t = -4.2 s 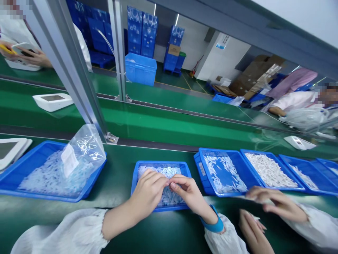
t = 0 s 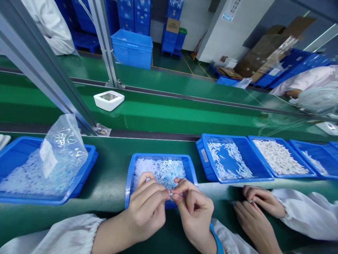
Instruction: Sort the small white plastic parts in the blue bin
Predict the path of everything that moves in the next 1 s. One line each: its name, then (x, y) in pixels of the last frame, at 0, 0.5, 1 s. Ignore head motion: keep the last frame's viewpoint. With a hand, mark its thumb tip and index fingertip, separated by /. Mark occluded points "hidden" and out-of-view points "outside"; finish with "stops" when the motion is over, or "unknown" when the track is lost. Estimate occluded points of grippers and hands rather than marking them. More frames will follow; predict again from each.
small translucent white plastic part: (171, 194) (170, 193) (174, 184)
left hand: (163, 191)/(171, 199) (165, 192)/(174, 198) (168, 186)/(176, 187)
right hand: (174, 191)/(191, 213) (173, 191)/(192, 212) (177, 184)/(186, 184)

